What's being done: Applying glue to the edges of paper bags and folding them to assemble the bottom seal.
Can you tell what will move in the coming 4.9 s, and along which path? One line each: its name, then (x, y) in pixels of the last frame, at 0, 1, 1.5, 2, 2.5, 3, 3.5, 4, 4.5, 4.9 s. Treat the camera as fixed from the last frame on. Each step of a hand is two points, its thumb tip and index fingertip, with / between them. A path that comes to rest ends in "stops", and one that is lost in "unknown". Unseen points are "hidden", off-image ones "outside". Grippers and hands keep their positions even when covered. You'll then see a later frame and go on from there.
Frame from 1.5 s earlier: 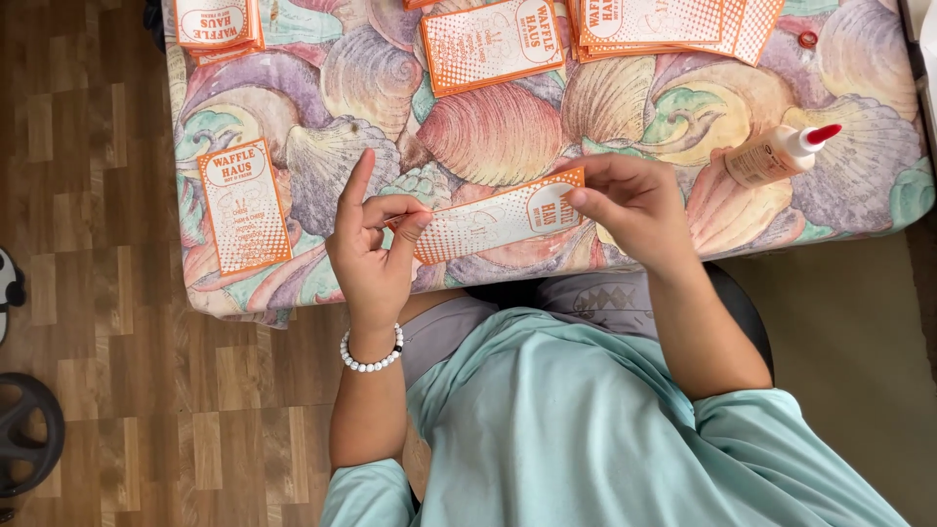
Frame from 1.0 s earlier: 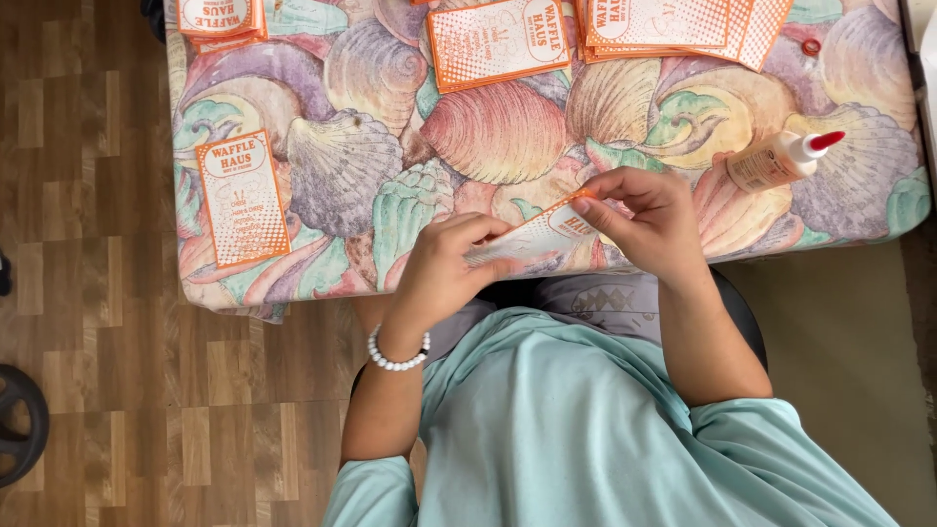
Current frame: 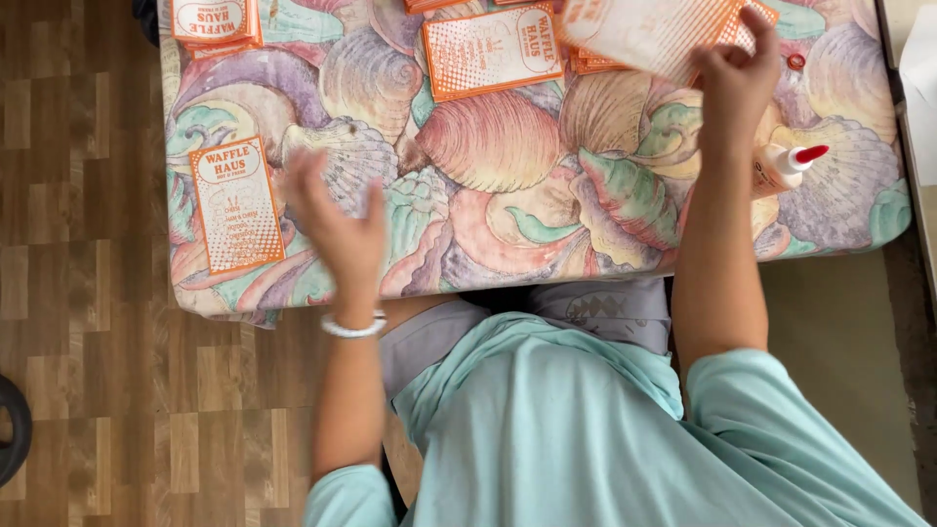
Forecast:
orange and white Waffle Haus paper bag: (236, 205) (317, 162) (600, 158) (618, 168) (602, 162) (599, 166) (597, 165) (594, 167) stops
glue bottle with red nozzle: (776, 168) (776, 168) (776, 168) (776, 168) (682, 179) (652, 177) (650, 176) (658, 175) (851, 179) (742, 217)
left hand: (378, 181)/(322, 156) (337, 203)/(344, 198) (530, 221)/(528, 228) (539, 235)/(573, 217) (539, 241)/(563, 224) (541, 243)/(555, 239) (557, 265)/(548, 242) (537, 261)/(541, 248) (534, 259)/(547, 236) (532, 255)/(540, 232)
right hand: (696, 61)/(734, 20) (574, 186)/(603, 141) (634, 182)/(708, 142) (720, 195)/(778, 196) (653, 184)/(672, 161) (639, 175)/(654, 162) (635, 173)/(653, 162) (640, 202)/(683, 170) (821, 186)/(869, 158) (701, 221)/(744, 202)

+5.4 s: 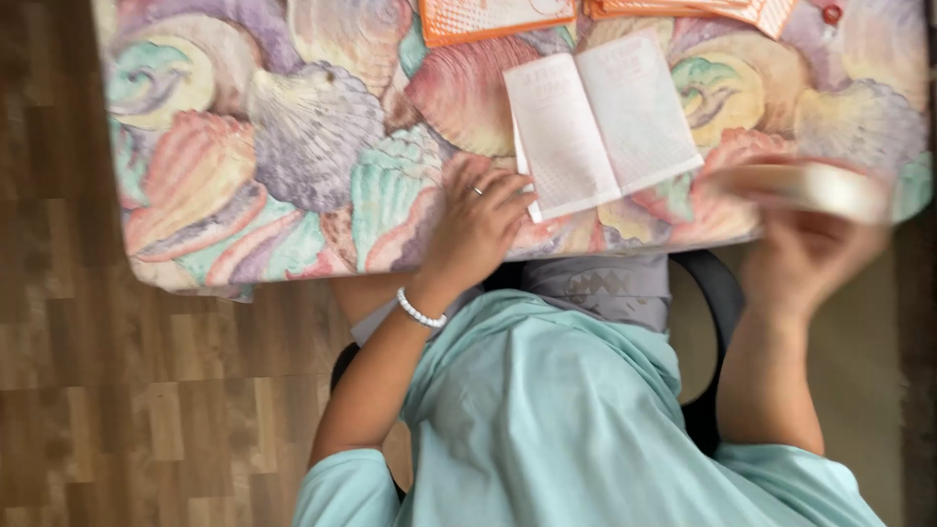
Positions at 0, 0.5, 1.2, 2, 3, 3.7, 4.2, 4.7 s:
glue bottle with red nozzle: (802, 189) (632, 191) (583, 201) (583, 206) (583, 205) (585, 208) (603, 202) (633, 192)
right hand: (800, 198)/(823, 181) (614, 203)/(657, 179) (562, 213)/(598, 187) (561, 213)/(598, 192) (557, 215)/(594, 191) (559, 215)/(595, 193) (579, 208)/(619, 187) (612, 193)/(653, 176)

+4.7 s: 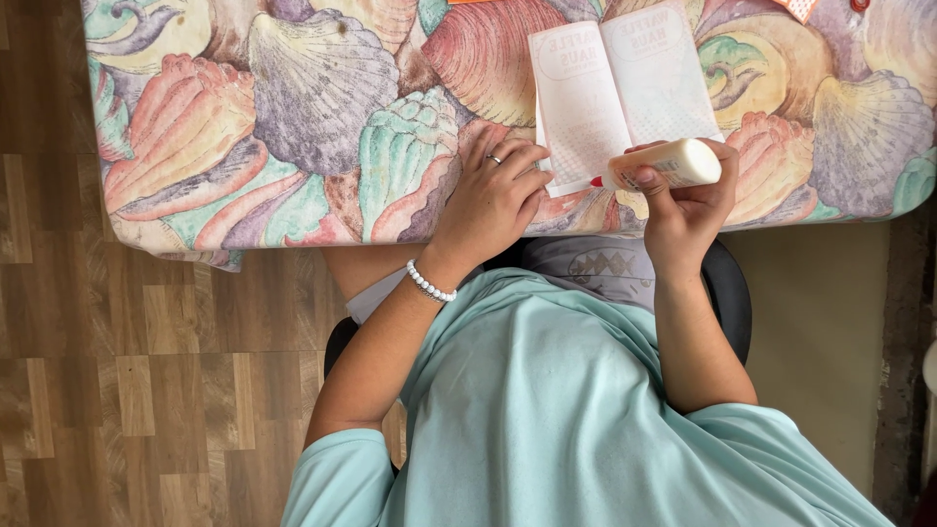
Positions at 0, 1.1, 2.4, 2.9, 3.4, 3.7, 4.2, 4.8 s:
glue bottle with red nozzle: (663, 165) (727, 151) (807, 134) (875, 137) (853, 148) (834, 150) (638, 154) (624, 153)
left hand: (542, 192)/(547, 181) (542, 192)/(550, 181) (541, 192)/(549, 183) (534, 181)/(539, 122) (557, 179)/(550, 128) (557, 181)/(550, 134) (562, 185)/(515, 111) (555, 193)/(497, 121)
right hand: (643, 165)/(685, 149) (712, 142)/(761, 134) (805, 121)/(854, 126) (897, 127)/(910, 115) (883, 140)/(879, 129) (855, 140)/(840, 132) (619, 158)/(656, 130) (600, 160)/(642, 129)

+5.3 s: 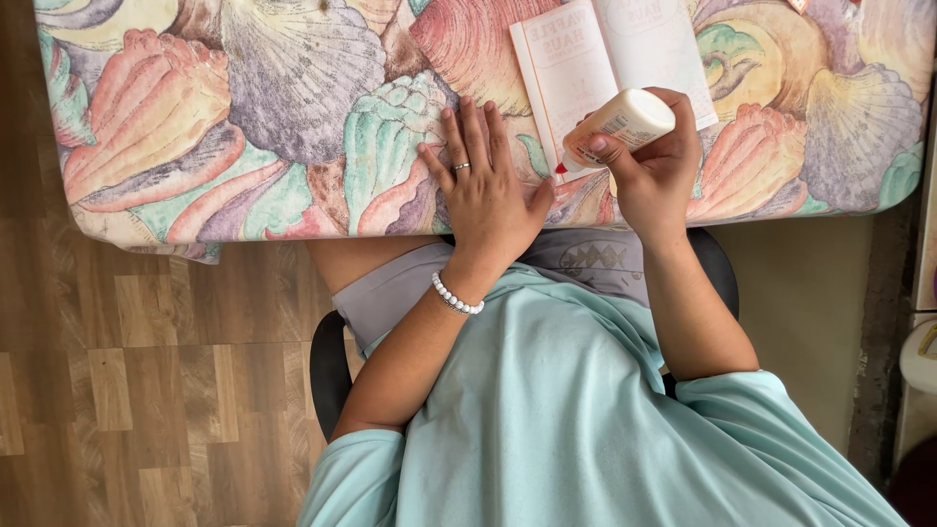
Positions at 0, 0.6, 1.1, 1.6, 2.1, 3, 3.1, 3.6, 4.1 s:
orange and white Waffle Haus paper bag: (611, 67) (611, 67) (611, 67) (611, 67) (611, 67) (611, 67) (610, 94) (596, 102) (575, 73)
glue bottle with red nozzle: (618, 129) (594, 100) (583, 71) (564, 32) outside outside outside (891, 138) (848, 118)
left hand: (550, 178)/(491, 104) (549, 183)/(491, 104) (554, 183)/(492, 103) (554, 185)/(495, 103) (553, 184)/(497, 101) (550, 160)/(493, 88) (561, 123)/(520, 52) (584, 60)/outside (516, 59)/outside
right hand: (590, 136)/(631, 104) (575, 106)/(619, 73) (566, 76)/(612, 44) (550, 37)/(592, 5) outside outside outside (854, 141)/(900, 117) (800, 127)/(864, 117)

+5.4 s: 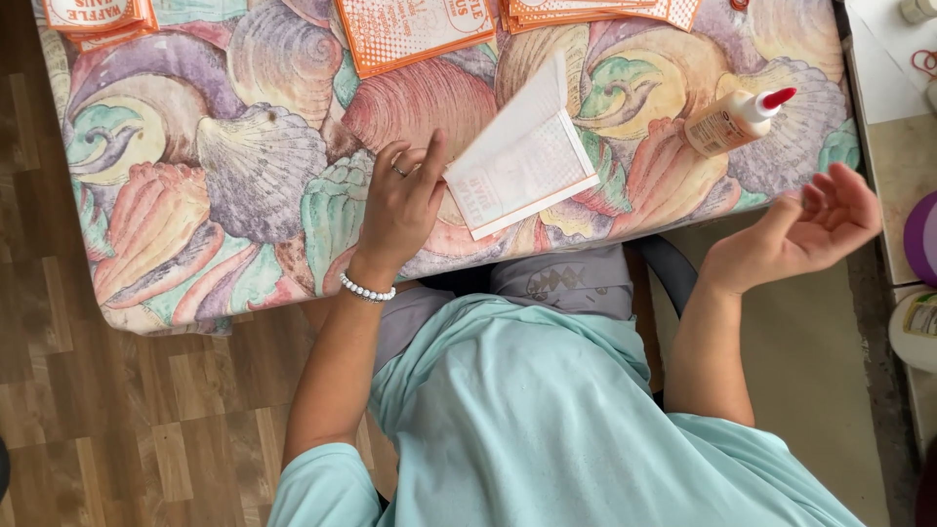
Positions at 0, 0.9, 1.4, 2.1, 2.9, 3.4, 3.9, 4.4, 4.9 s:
left hand: (441, 170)/(440, 135) (486, 229)/(489, 226) (481, 220)/(481, 219) (480, 218)/(479, 219) (479, 217)/(478, 218) (481, 218)/(487, 213) (473, 198)/(497, 169) (479, 203)/(496, 168) (486, 212)/(494, 165)
right hand: (795, 200)/(840, 186) (536, 206)/(528, 213) (535, 194)/(531, 202) (530, 193)/(532, 199) (534, 192)/(531, 198) (533, 199)/(529, 206) (536, 197)/(529, 202) (503, 213)/(495, 216) (557, 195)/(544, 193)

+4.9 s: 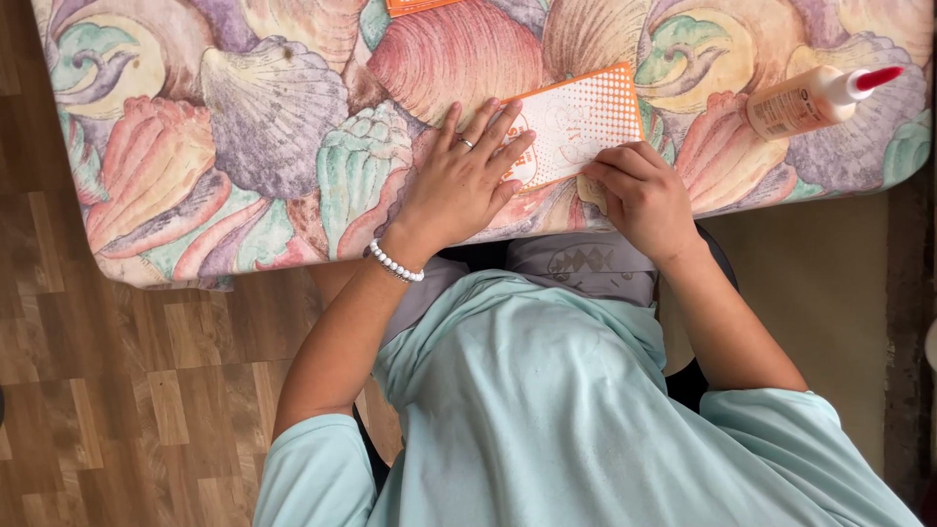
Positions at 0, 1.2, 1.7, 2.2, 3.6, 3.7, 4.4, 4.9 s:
orange and white Waffle Haus paper bag: (562, 129) (553, 181) (565, 215) (575, 242) (577, 236) (578, 239) (523, 221) (511, 184)
left hand: (518, 184)/(533, 133) (539, 210)/(520, 161) (524, 179)/(522, 166) (542, 219)/(514, 170) (555, 233)/(454, 88) (557, 205)/(472, 86) (477, 169)/(407, 87) (428, 140)/(362, 74)
right hand: (599, 172)/(585, 168) (621, 158)/(645, 124) (629, 168)/(702, 82) (626, 172)/(728, 86) (640, 183)/(770, 78) (633, 179)/(769, 73) (721, 98)/(808, 13) (543, 157)/(549, 161)

